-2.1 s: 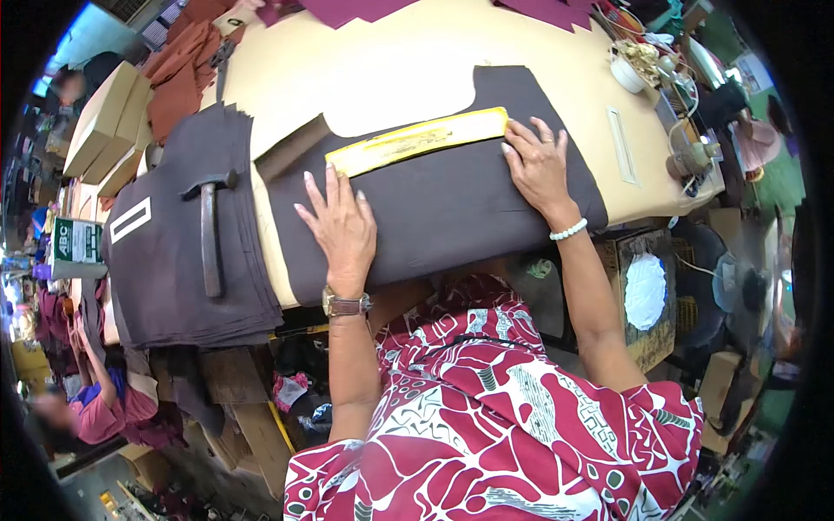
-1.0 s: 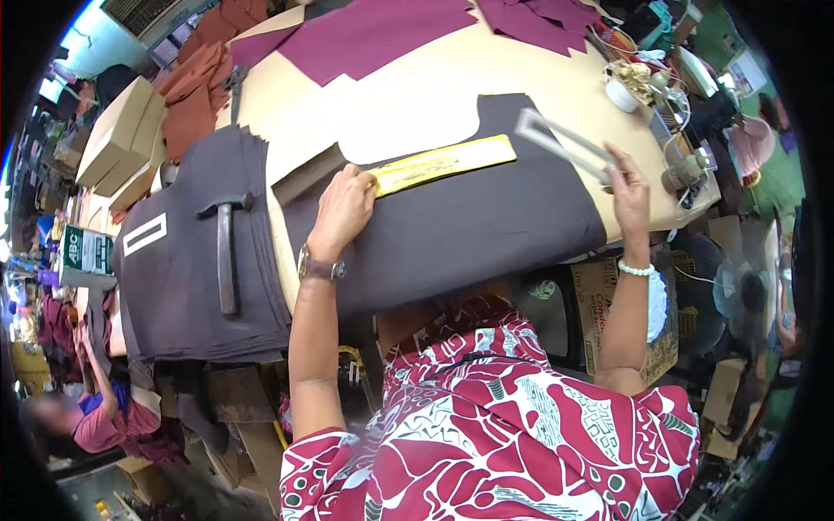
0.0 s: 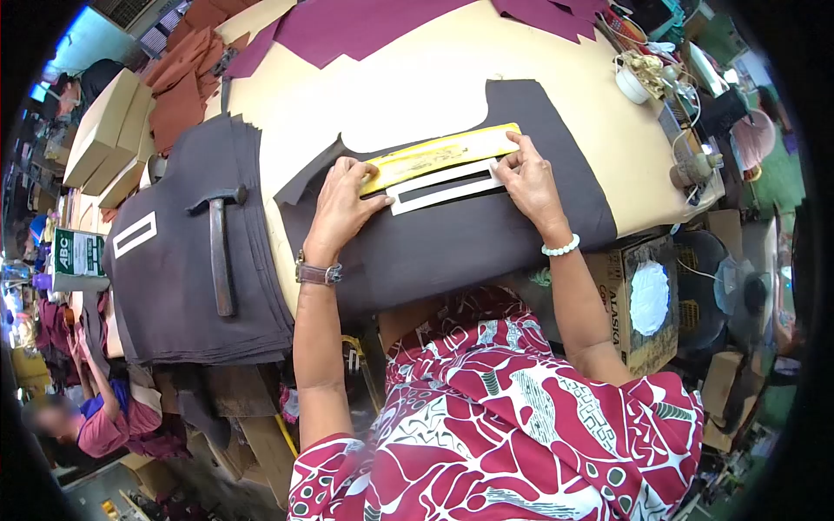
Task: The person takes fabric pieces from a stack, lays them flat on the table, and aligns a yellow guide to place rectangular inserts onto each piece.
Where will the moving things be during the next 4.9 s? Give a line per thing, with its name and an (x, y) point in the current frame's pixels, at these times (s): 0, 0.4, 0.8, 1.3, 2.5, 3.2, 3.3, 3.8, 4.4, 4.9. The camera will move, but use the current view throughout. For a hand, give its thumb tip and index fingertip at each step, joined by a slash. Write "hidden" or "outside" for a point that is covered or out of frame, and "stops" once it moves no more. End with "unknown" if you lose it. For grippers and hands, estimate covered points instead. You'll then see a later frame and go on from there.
yellow guide strip: (439, 156) (443, 152) (434, 157) (434, 157) (633, 200) (696, 235) (696, 231) (693, 213) (710, 240) (703, 243)
white rectangular frame insert: (446, 186) (445, 185) (428, 190) (437, 189) stops
left hand: (388, 200)/(372, 174) (389, 198)/(374, 174) (390, 217)/(401, 205) (373, 231)/(401, 202) (378, 230)/(340, 200) stops
right hand: (499, 165)/(508, 138) (500, 167)/(510, 146) (455, 178)/(456, 164) (465, 211)/(488, 165) (627, 196)/(639, 186) (697, 242)/(700, 234) (696, 236)/(699, 227) (698, 214)/(702, 205) (710, 246)/(722, 237) (709, 250)/(717, 244)

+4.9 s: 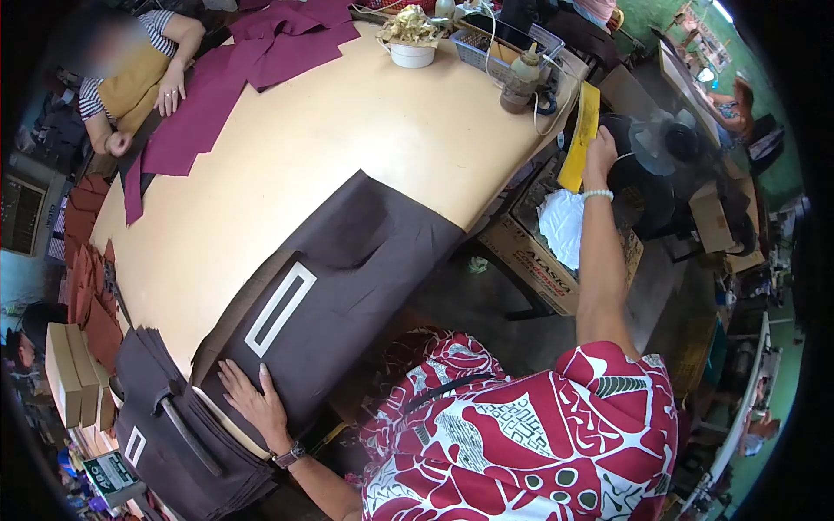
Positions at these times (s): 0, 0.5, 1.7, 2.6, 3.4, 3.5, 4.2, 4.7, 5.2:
yellow guide strip: (581, 137) (561, 128) (560, 92) (542, 97) stops
grey leather sheet with dark strap: (116, 390) (116, 390) (116, 390) (116, 390) (116, 390) (116, 390) (96, 377) (98, 359) (208, 400)
right hand: (592, 137)/(598, 125) (569, 124)/(566, 110) (566, 92)/(570, 82) (392, 201)/(389, 168) (314, 219)/(301, 186) (310, 274)/(295, 236) (306, 281)/(294, 241) (278, 273)/(283, 227) (214, 333)/(207, 281)

